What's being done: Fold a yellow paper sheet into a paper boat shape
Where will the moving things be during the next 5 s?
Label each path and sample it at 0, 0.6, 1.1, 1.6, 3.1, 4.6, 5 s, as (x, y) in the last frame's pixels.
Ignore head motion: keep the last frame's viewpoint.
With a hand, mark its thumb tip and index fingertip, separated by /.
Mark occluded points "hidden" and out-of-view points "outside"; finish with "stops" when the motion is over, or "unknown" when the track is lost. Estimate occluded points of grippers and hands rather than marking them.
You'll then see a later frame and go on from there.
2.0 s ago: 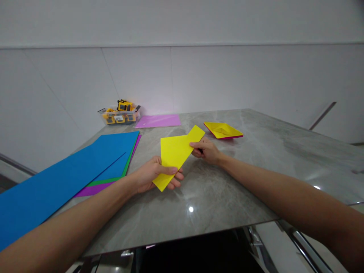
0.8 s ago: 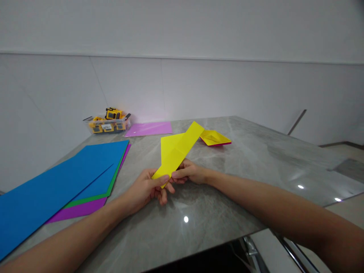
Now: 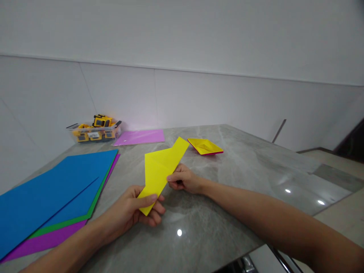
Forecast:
folded yellow paper sheet: (161, 170) (163, 171) (161, 170) (162, 173) (169, 159) (175, 158) (173, 161)
left hand: (162, 197)/(165, 202) (163, 201)/(164, 207) (160, 203)/(162, 209) (161, 202)/(163, 208) (166, 187)/(166, 196) (165, 193)/(162, 207) (166, 196)/(170, 207)
right hand: (168, 180)/(179, 186) (173, 178)/(180, 184) (177, 170)/(185, 177) (179, 166)/(185, 177) (167, 179)/(172, 188) (167, 193)/(170, 197) (171, 188)/(175, 193)

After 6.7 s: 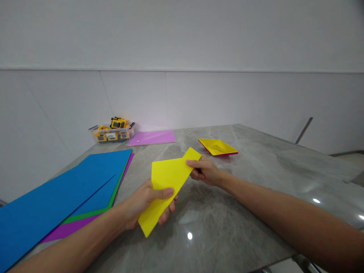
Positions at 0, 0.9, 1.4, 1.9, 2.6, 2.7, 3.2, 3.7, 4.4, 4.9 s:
folded yellow paper sheet: (168, 184) (169, 191) (169, 192) (169, 190) (173, 164) (173, 164) (182, 158) (180, 157) (178, 158) (172, 166)
left hand: (177, 189)/(177, 198) (178, 201)/(172, 170) (176, 200)/(172, 171) (178, 194)/(170, 166) (175, 184)/(174, 193) (175, 183)/(174, 196) (177, 186)/(177, 199) (179, 185)/(172, 203) (181, 190)/(175, 208) (180, 191)/(180, 203)
right hand: (187, 162)/(195, 172) (185, 159)/(191, 180) (189, 156)/(197, 181) (175, 182)/(186, 201) (180, 166)/(185, 176) (176, 178)/(182, 186) (178, 196)/(182, 202) (179, 201)/(181, 208) (182, 194)/(189, 200) (181, 191)/(189, 198)

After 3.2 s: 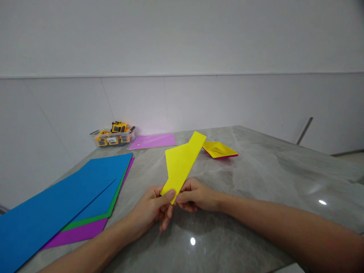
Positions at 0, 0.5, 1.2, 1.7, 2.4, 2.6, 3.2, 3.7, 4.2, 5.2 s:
folded yellow paper sheet: (181, 163) (180, 161) (177, 163) (172, 170) (173, 172) (173, 174) (173, 181) (173, 185) (172, 184) (171, 193)
left hand: (177, 192)/(177, 204) (178, 190)/(172, 208) (181, 195)/(175, 214) (180, 196)/(180, 208) (180, 199)/(180, 209) (179, 200)/(181, 210) (178, 199)/(178, 207) (178, 205)/(179, 212) (175, 202)/(175, 209) (184, 207)/(176, 174)
right hand: (178, 202)/(182, 207) (179, 207)/(181, 214) (182, 199)/(189, 206) (181, 196)/(190, 203) (182, 190)/(191, 197) (183, 189)/(194, 197) (185, 191)/(190, 194) (188, 187)/(200, 189) (200, 146)/(209, 159) (173, 198)/(170, 193)

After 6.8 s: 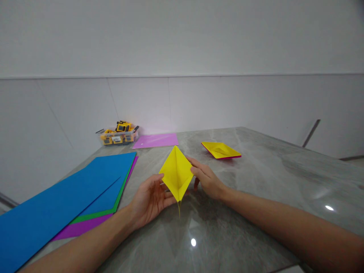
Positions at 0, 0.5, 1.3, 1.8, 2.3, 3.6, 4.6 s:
folded yellow paper sheet: (177, 176) (182, 184) (179, 186) (179, 185) (175, 209) (188, 222) (206, 228)
left hand: (167, 176)/(178, 173) (166, 173)/(168, 165) (173, 183)/(173, 189) (172, 195)/(175, 187) (170, 180)/(172, 170) (171, 180)/(172, 182) (178, 188)/(174, 195)
right hand: (190, 169)/(180, 161) (192, 185)/(186, 178) (183, 176)/(189, 186) (186, 195)/(190, 189) (189, 206)/(187, 203) (191, 202)/(173, 180) (197, 207)/(185, 202)

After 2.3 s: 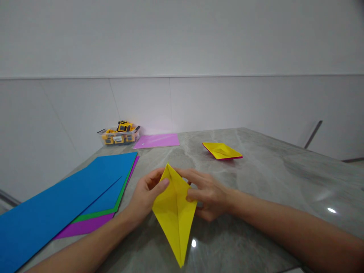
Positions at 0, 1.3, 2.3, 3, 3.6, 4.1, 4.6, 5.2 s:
folded yellow paper sheet: (176, 209) (189, 222) (208, 228) (209, 215) (180, 194) (184, 195) (187, 196) (187, 200)
left hand: (171, 180)/(173, 170) (172, 179)/(173, 182) (179, 188)/(176, 195) (183, 196)/(191, 181) (177, 187)/(179, 192) (180, 194)/(181, 170) (178, 189)/(180, 188) (178, 190)/(180, 195)
right hand: (190, 207)/(188, 203) (192, 203)/(174, 180) (198, 207)/(186, 202) (188, 173)/(185, 170) (188, 168)/(185, 176) (183, 185)/(185, 187) (179, 184)/(187, 190) (179, 184)/(187, 192)

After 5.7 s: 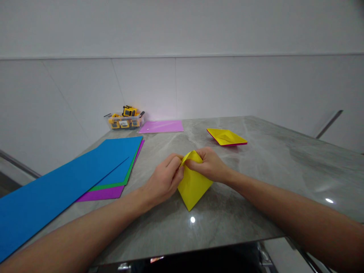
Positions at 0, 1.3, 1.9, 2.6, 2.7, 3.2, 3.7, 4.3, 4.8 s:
folded yellow paper sheet: (193, 180) (193, 181) (189, 181) (188, 182) (188, 183) (189, 184) (189, 188) (187, 168) (187, 162)
left hand: (183, 167)/(185, 171) (187, 173)/(187, 174) (185, 168)/(188, 156) (180, 165)/(185, 153) (181, 165)/(186, 154) (182, 166)/(186, 155) (183, 164)/(189, 159) (185, 159)/(187, 155) (185, 160)/(182, 151)
right hand: (187, 163)/(195, 169) (191, 157)/(195, 167) (187, 160)/(191, 166) (190, 161)/(183, 156) (191, 161)/(183, 157) (191, 162)/(183, 160) (190, 164)/(181, 161) (195, 149)/(188, 143) (196, 153)/(190, 165)

